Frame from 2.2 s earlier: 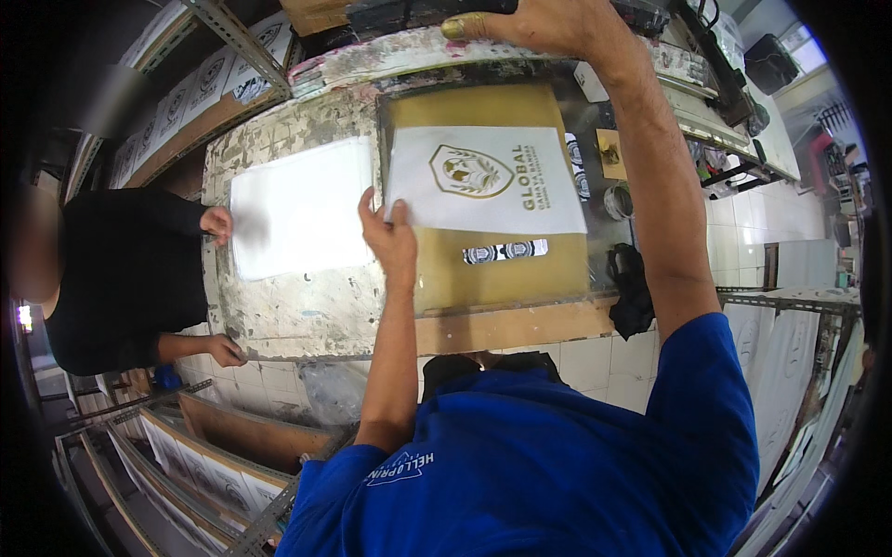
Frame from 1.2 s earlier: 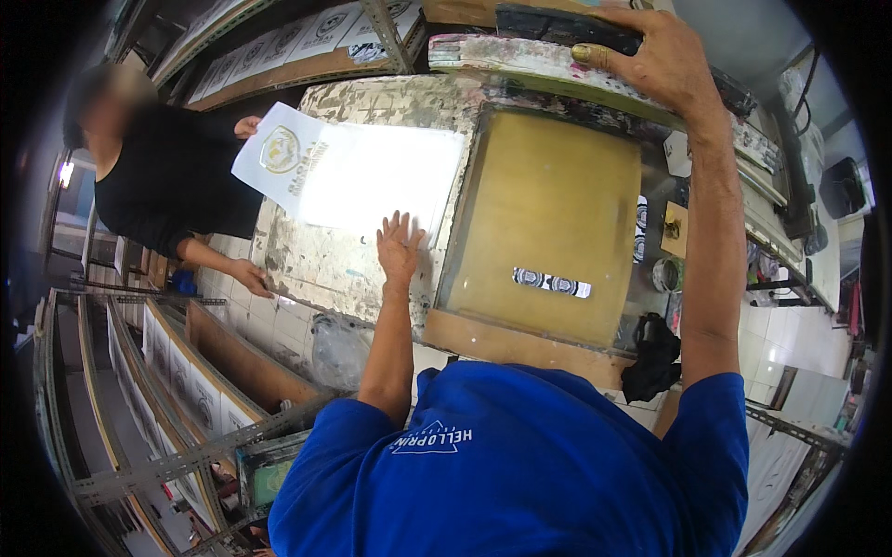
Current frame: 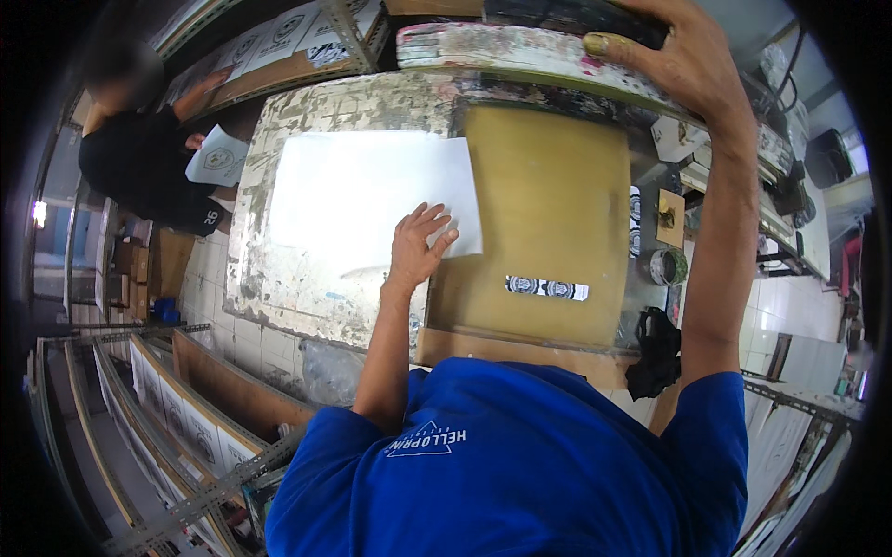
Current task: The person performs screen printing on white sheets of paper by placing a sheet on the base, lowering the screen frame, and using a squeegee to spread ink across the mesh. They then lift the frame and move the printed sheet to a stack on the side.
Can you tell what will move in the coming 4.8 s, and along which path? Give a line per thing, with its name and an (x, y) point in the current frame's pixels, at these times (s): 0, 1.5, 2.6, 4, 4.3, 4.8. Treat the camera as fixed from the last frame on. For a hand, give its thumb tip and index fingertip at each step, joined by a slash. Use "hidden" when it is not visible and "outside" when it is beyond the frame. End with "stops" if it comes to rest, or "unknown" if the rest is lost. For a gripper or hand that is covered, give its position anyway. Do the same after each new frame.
ink-stained screen printing frame: (571, 58) (608, 106) (550, 190) (593, 79) (604, 76) (577, 68)
black squeegee: (578, 14) (601, 64) (562, 161) hidden hidden hidden
white paper sheet: (404, 202) (559, 217) hidden (553, 216) (566, 215) (507, 199)
left hand: (452, 235)/(449, 220) (552, 225)/(538, 176) (484, 314)/(448, 271) (478, 252)/(453, 243) (489, 243)/(467, 226) (397, 223)/(378, 210)
right hand: (594, 48)/outside (586, 77)/(590, 36) (553, 172)/(546, 135) (591, 44)/(596, 2) (592, 33)/outside (586, 38)/outside

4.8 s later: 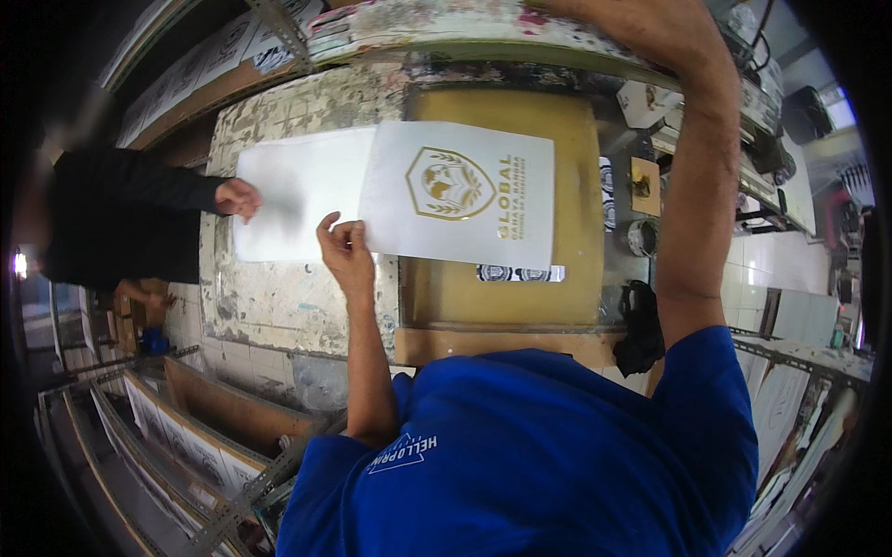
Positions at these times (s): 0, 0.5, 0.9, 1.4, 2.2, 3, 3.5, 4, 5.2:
ink-stained screen printing frame: (523, 39) (487, 34) (488, 26) (492, 34) (535, 44) (529, 52) (522, 167) (515, 173) (522, 159)
black squeegee: hidden outside outside outside hidden hidden (539, 222) (525, 220) (544, 247)
white paper sheet: (460, 192) (283, 215) (177, 211) (177, 211) (177, 211) hidden hidden hidden hidden
white paper sheet: (300, 195) (305, 198) (309, 200) (330, 197) (514, 186) (518, 197) hidden hidden hidden
left hand: (358, 224)/(337, 214) (258, 269)/(240, 275) (362, 235)/(351, 229) (393, 229)/(389, 218) (532, 238)/(534, 205) (534, 247)/(537, 212) (446, 287)/(398, 243) (451, 300)/(415, 266) (440, 284)/(392, 252)
right hand: (528, 4)/outside (540, 2)/outside (529, 2)/outside (537, 1)/outside outside (522, 12)/outside (525, 234)/(515, 196) (521, 233)/(505, 194) (529, 254)/(511, 216)

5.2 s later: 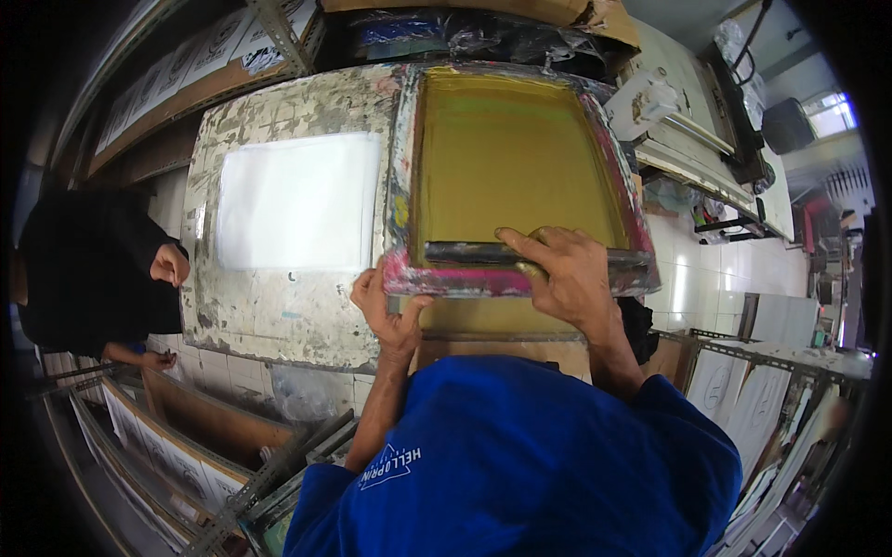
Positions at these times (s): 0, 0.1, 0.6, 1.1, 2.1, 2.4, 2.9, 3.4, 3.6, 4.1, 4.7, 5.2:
ink-stained screen printing frame: (516, 170) (520, 160) (550, 68) (547, 60) (499, 47) (502, 44) (503, 51) (533, 57) (539, 58) (541, 64) (526, 159) (501, 182)
black squeegee: (537, 256) (549, 237) (506, 10) (531, 4) outside outside (593, 13) hidden hidden hidden (550, 211) (512, 253)
white paper sheet: hidden hidden (522, 212) (549, 208) (131, 179) stops
white paper sheet: (298, 202) (298, 202) (298, 202) (298, 202) (303, 207) (301, 199) (390, 209) (480, 195) (496, 198) (502, 210) (495, 271) hidden
left hand: (429, 292)/(381, 259) (420, 266)/(370, 236) (431, 251)/(405, 240) (429, 218)/(404, 193) (356, 250)/(338, 239) (323, 239)/(319, 234) (435, 257)/(426, 233) (518, 246)/(531, 225) (535, 257)/(548, 236) (545, 270)/(557, 248) (428, 262)/(368, 213) (435, 307)/(402, 271)
right hand: (521, 263)/(505, 226) (521, 258)/(519, 206) (543, 23)/outside (541, 14)/outside (550, 20)/outside (556, 20)/outside (542, 25)/outside (543, 17)/outside (538, 13)/outside (544, 18)/outside (536, 215)/(530, 173) (503, 268)/(489, 230)

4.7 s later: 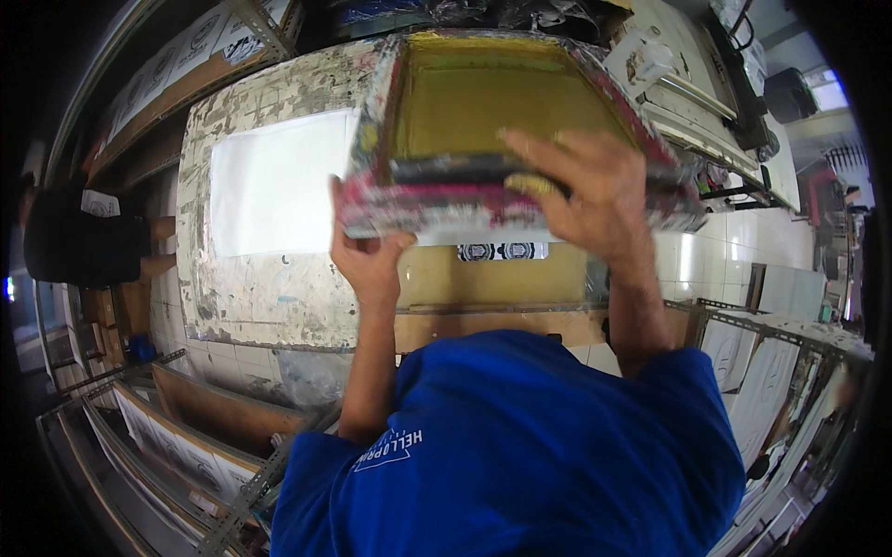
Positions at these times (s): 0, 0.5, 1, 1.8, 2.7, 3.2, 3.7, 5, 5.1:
ink-stained screen printing frame: (509, 118) (492, 149) (492, 148) (501, 138) (513, 2) outside outside outside outside
black squeegee: (537, 171) (507, 222) (497, 93) (525, 220) (553, 67) outside outside outside outside
white paper sheet: (481, 238) hidden hidden hidden (505, 173) (370, 137) (228, 169) (245, 154) (245, 154)
white paper sheet: (279, 185) (279, 185) (279, 185) (279, 185) (279, 185) (279, 185) (279, 185) (311, 183) (351, 186)
left hand: (414, 234)/(352, 189) (432, 281)/(395, 246) (433, 286)/(395, 249) (426, 273)/(377, 242) (429, 197)/(424, 197) (274, 178)/(278, 178) (180, 227)/(176, 233) (372, 208)/(366, 199) (409, 218)/(399, 200)
right hand: (522, 176)/(511, 131) (498, 238)/(482, 198) (488, 101)/(475, 71) (515, 228)/(492, 200) outside outside outside outside outside

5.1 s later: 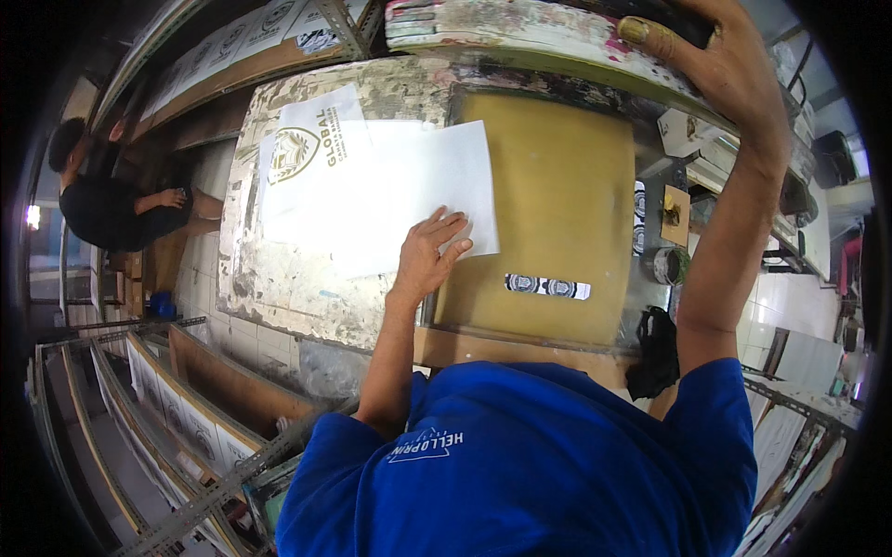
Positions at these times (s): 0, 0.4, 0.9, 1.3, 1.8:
ink-stained screen printing frame: (564, 45) (592, 52) (609, 62) (606, 70) (584, 143)
black squeegee: (658, 17) hidden hidden hidden (621, 105)
white paper sheet: (415, 199) (523, 191) (552, 209) (553, 212) (556, 225)
left hand: (465, 239)/(457, 220) (539, 241)/(544, 211) (568, 264)/(578, 236) (568, 268)/(577, 242) (502, 232)/(422, 152)
right hand: (618, 34)/outside (614, 32)/outside (613, 26)/outside (612, 34)/outside (606, 133)/(613, 77)

